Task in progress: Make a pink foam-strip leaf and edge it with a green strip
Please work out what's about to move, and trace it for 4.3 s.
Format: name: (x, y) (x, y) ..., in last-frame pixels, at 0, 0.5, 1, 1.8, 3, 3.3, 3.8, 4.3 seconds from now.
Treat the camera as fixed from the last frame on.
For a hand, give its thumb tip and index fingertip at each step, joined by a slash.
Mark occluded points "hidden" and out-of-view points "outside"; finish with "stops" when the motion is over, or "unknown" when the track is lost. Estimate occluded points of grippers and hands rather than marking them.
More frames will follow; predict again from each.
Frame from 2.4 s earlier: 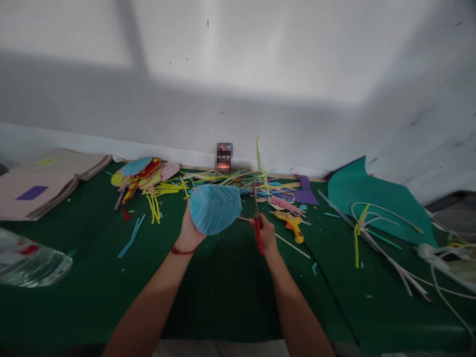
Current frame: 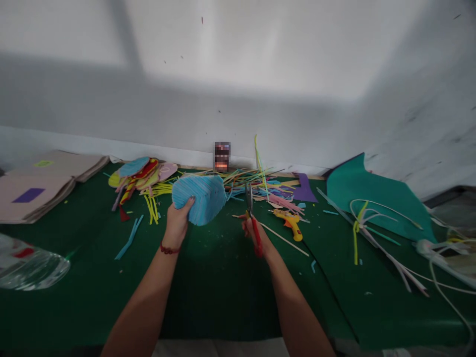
pink and blue leaf: (200, 197) (208, 203) (206, 203) (207, 203) (212, 203) (212, 207) (218, 237) (209, 229)
left hand: (194, 198)/(191, 194) (202, 201)/(199, 198) (202, 201)/(198, 197) (201, 201)/(198, 197) (204, 208)/(204, 199) (198, 209)/(198, 203) (244, 209)/(244, 201) (250, 215)/(241, 221)

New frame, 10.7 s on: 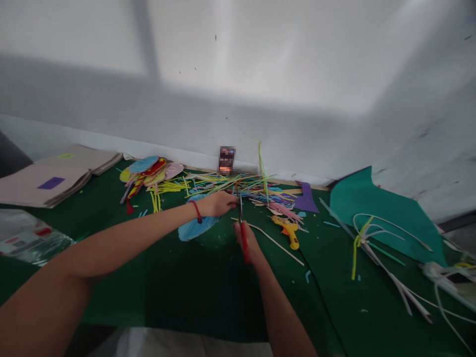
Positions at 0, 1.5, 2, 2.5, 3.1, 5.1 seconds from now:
pink and blue leaf: (197, 220) (199, 227) (182, 233) (185, 232) (188, 230) hidden
red-handled scissors: hidden (247, 229) (245, 232) (242, 232) (238, 230) (245, 217)
left hand: (233, 206)/(237, 209) (236, 208)/(233, 213) (230, 215)/(229, 218) unknown

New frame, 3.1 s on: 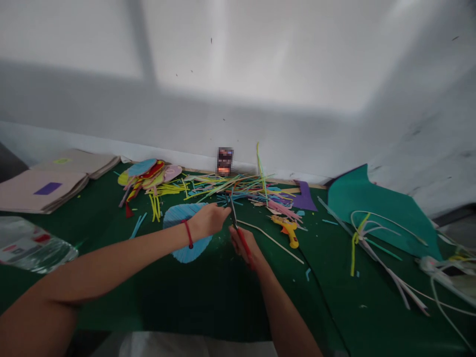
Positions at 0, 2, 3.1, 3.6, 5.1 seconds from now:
pink and blue leaf: (188, 232) hidden (185, 261) (186, 233) (186, 233)
red-handled scissors: (238, 231) (244, 217) (228, 197) stops
right hand: (229, 225)/(233, 239) (234, 211)/(243, 219) (229, 230)/(227, 222) (238, 230)/(237, 232) (229, 238)/(226, 240)

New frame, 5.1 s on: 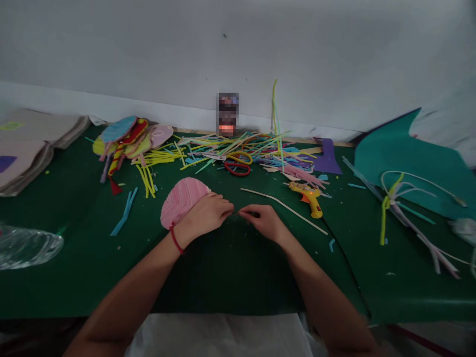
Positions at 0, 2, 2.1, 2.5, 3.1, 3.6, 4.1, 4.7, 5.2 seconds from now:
left hand: (230, 211)/(228, 218) (243, 209)/(240, 205) (244, 208)/(242, 199) (237, 208)/(234, 197) (233, 202)/(233, 203) (232, 213)/(233, 217) (236, 243)/(238, 248) (242, 254)/(242, 264) (245, 268)/(237, 277)
right hand: (240, 214)/(236, 215) (244, 209)/(245, 210) (241, 205)/(243, 203) (233, 197)/(239, 189) (243, 203)/(236, 202) (248, 217)/(240, 218) (257, 253)/(249, 258) (259, 259)/(251, 259) (258, 275)/(260, 279)

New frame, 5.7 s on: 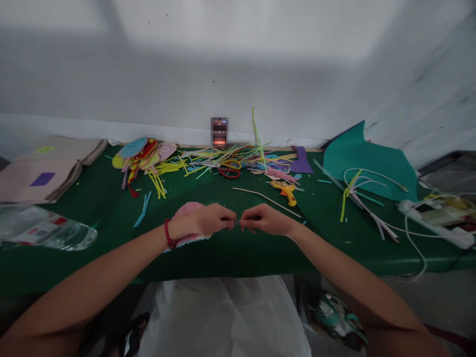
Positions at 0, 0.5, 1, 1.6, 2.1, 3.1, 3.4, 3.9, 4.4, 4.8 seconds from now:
pink and blue leaf: (188, 224) (188, 224) (188, 224) (188, 224) (188, 224) (188, 224) (188, 224) (188, 224) (188, 224) (202, 198)
left hand: (231, 226)/(227, 232) (232, 226)/(228, 233) (229, 218)/(225, 224) (226, 210)/(227, 216) (224, 203)/(228, 209) (223, 198)/(223, 203) (225, 186)/(224, 189) (230, 178)/(230, 182) (228, 201)/(230, 206) (229, 206)/(233, 206)
right hand: (238, 226)/(243, 232) (238, 225)/(241, 233) (236, 217)/(239, 224) (234, 210)/(235, 215) (233, 202)/(233, 208) (233, 198)/(230, 203) (231, 185)/(229, 191) (237, 176)/(231, 175) (255, 181)/(246, 177) (284, 162)/(286, 158)

